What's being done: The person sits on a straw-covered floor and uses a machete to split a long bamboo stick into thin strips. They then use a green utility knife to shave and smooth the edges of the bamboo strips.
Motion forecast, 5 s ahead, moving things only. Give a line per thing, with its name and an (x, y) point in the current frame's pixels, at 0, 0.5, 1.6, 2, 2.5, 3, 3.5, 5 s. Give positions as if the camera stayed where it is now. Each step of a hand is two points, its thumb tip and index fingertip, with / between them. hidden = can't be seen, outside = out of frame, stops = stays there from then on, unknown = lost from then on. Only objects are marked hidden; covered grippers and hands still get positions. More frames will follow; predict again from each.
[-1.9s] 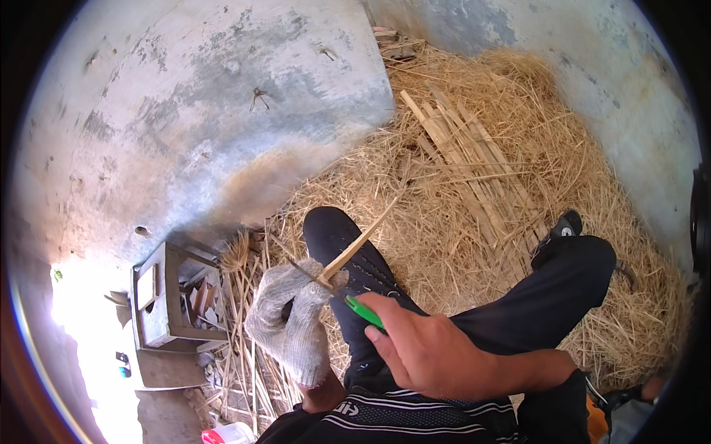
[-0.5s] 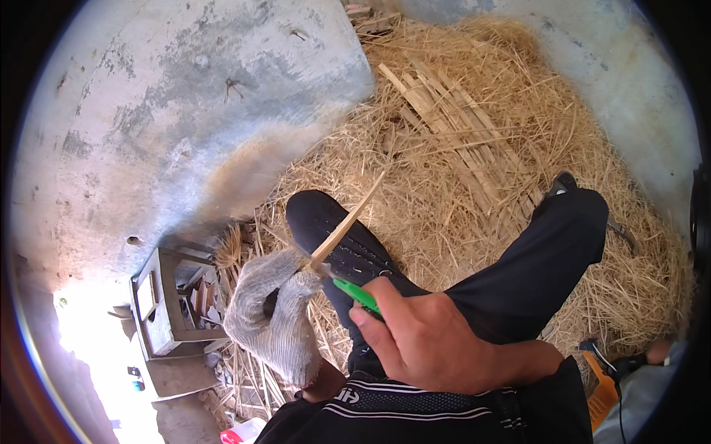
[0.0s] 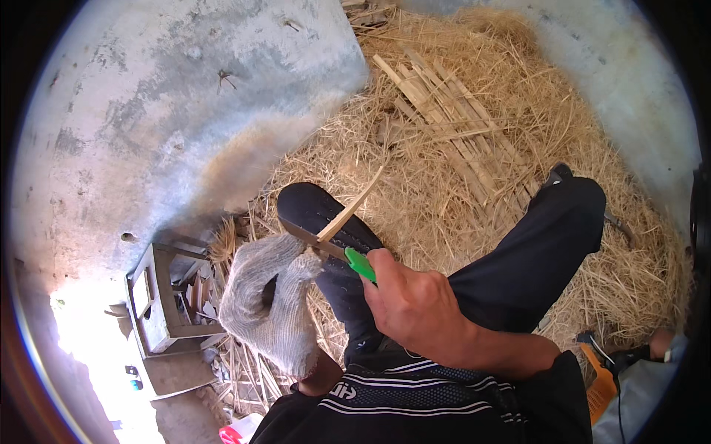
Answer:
thin bamboo strip: (347, 212) (350, 202) (339, 207) (340, 202) (311, 212) (287, 214) (314, 211) (307, 218)
green utility knife: (345, 255) (370, 244) (391, 204) (346, 220) (337, 215) (349, 179) (326, 248) (324, 229)
left hand: (315, 257)/(293, 243) (312, 245)/(291, 230) (308, 235)/(285, 229) (295, 240)/(268, 228) (273, 236)/(256, 229) (248, 246)/(227, 237) (275, 258)/(249, 247) (255, 260)/(246, 255)
right hand: (365, 284)/(374, 268) (380, 281)/(393, 263) (392, 235)/(403, 226) (356, 250)/(368, 243) (355, 233)/(364, 225) (358, 211)/(374, 199) (337, 272)/(346, 259) (339, 255)/(346, 245)

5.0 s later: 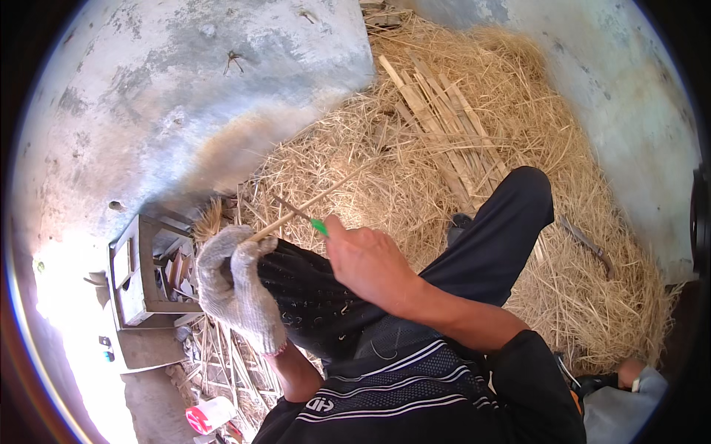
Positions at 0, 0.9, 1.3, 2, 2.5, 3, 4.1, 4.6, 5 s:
thin bamboo strip: (300, 210) (314, 196) (307, 202) (302, 201) (303, 205) (300, 210) (294, 206) (292, 205) (260, 230)
green utility knife: (313, 222) (321, 233) (305, 241) (342, 197) (303, 241) (356, 200) (337, 207) (320, 206) (318, 215)
left hand: (246, 244)/(238, 238) (259, 235)/(245, 229) (247, 243)/(235, 232) (226, 233)/(222, 226) (239, 246)/(234, 236) (237, 243)/(233, 238) (229, 252)/(224, 240) (223, 245)/(220, 238) (227, 243)/(227, 238)
right hand: (325, 248)/(333, 240) (337, 242)/(347, 233) (322, 244)/(334, 241) (359, 215)/(363, 209) (319, 248)/(329, 240) (353, 218)/(357, 211) (342, 222)/(350, 219) (350, 215)/(354, 212) (423, 203)/(425, 203)

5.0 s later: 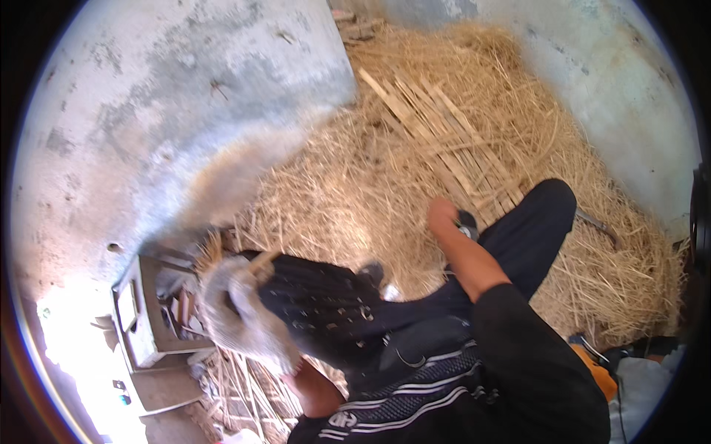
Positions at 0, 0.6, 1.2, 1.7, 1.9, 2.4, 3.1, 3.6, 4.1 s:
thin bamboo strip: (264, 261) (290, 244) (296, 237) (296, 235) (291, 236) (279, 240) (282, 240) (275, 242) (284, 282)
green utility knife: (319, 238) (319, 263) (329, 236) (395, 212) (370, 198) (313, 239) (351, 210) (373, 184) (313, 291)
left hand: (232, 279)/(231, 274) (246, 284)/(234, 288) (244, 277)/(238, 283) (231, 283)/(230, 286) (227, 295)/(225, 289) (210, 294)/(210, 286) (212, 294)/(213, 286) (194, 314)/(198, 308) (210, 395)/(194, 364)
right hand: (418, 210)/(421, 209) (335, 286)/(333, 264) (343, 247)/(352, 243) (397, 221)/(398, 213) (373, 217)/(381, 215) (332, 248)/(339, 243) (366, 219)/(369, 216) (379, 201)/(382, 197) (331, 309)/(328, 287)

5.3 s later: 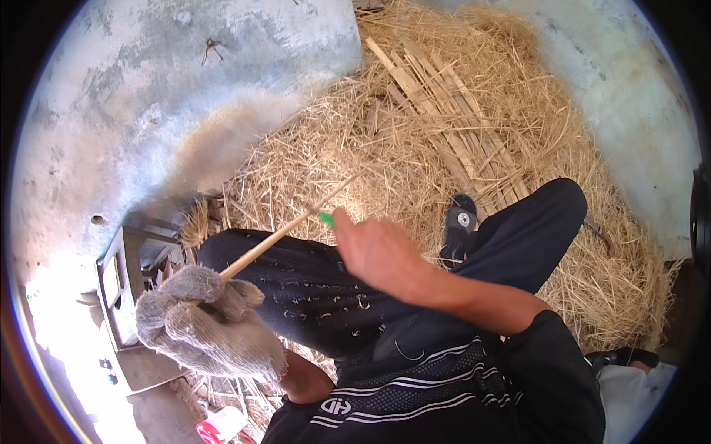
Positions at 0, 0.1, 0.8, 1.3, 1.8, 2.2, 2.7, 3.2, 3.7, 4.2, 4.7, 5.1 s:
thin bamboo strip: (279, 234) (280, 234) (285, 232) (290, 228) (295, 228) (280, 227) (277, 223) (298, 223) (290, 222) (299, 224) (301, 225) (293, 225)
green utility knife: (324, 218) (323, 216) (353, 213) (390, 205) (328, 233) (328, 219) (347, 199) (399, 194) (358, 199) (371, 195) (351, 208) (343, 195)
left hand: (162, 315)/(199, 296) (156, 301)/(196, 286) (152, 313)/(192, 300) (152, 326)/(196, 304) (165, 343)/(207, 326) (147, 317)/(191, 306) (146, 327)/(185, 298) (162, 341)/(203, 310) (154, 325)/(185, 289) (162, 337)/(202, 306) (163, 346)/(209, 321) (163, 321)/(208, 310)
right hand: (341, 237)/(349, 230) (350, 230)/(355, 221) (353, 224)/(359, 217) (386, 212)/(391, 205) (340, 243)/(346, 235) (344, 230)/(345, 217) (349, 209)/(357, 205) (396, 202)/(399, 194) (357, 205)/(365, 204) (373, 205)/(377, 204) (353, 219)/(357, 212) (361, 204)/(361, 199)

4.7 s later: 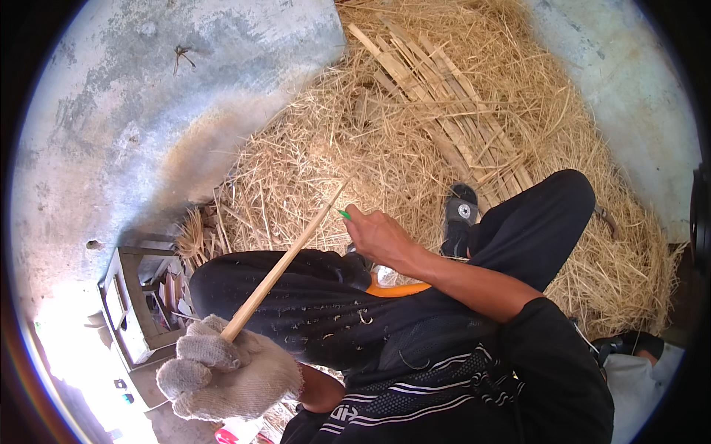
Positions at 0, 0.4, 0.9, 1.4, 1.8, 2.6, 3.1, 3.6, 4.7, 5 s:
thin bamboo strip: (286, 259) (278, 259) (272, 272) (277, 285) (280, 293) (260, 294) (271, 281) (285, 275) (282, 265) (280, 268)
green utility knife: (343, 214) (335, 197) (333, 195) (306, 272) (360, 212) (323, 226) (316, 247) (378, 201) (378, 199) (361, 187)
left hand: (169, 403)/(206, 371) (164, 378)/(204, 358) (177, 403)/(206, 359) (189, 406)/(219, 363) (192, 409)/(217, 364) (170, 391)/(205, 357) (181, 402)/(211, 359) (197, 424)/(229, 373) (190, 416)/(220, 363) (191, 413)/(219, 361)
right hand: (346, 226)/(350, 217) (354, 205)/(354, 199) (336, 211)/(341, 202) (321, 288)/(329, 275) (372, 223)/(374, 215) (339, 241)/(342, 230) (327, 253)/(334, 240) (380, 208)/(386, 205) (379, 204)/(384, 200) (361, 198)/(369, 202)

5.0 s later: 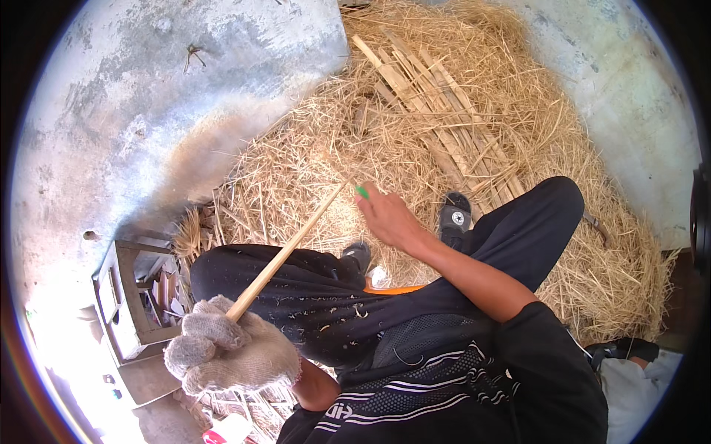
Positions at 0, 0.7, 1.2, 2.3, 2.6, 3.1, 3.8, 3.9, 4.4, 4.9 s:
thin bamboo strip: (284, 252) (279, 269) (295, 262) (281, 254) (292, 256) (294, 260) (283, 292) (278, 292) (285, 297) (266, 315)
green utility knife: (360, 190) (302, 275) (345, 222) (348, 206) (372, 194) (295, 274) (321, 267) (318, 271) (280, 345) (385, 237)
left hand: (185, 390)/(217, 341) (186, 359)/(216, 330) (206, 374)/(233, 344) (168, 352)/(198, 338) (209, 314)/(213, 330) (183, 364)/(221, 341) (218, 386)/(211, 322) (216, 384)/(199, 326) (245, 368)/(231, 344) (221, 370)/(204, 339)
right hand: (359, 200)/(367, 205) (315, 286)/(319, 271) (347, 234)/(356, 228) (348, 218)/(350, 213) (372, 201)/(375, 197) (311, 285)/(317, 271) (326, 286)/(336, 274) (323, 290)/(335, 280) (307, 359)/(303, 344) (390, 253)/(394, 242)

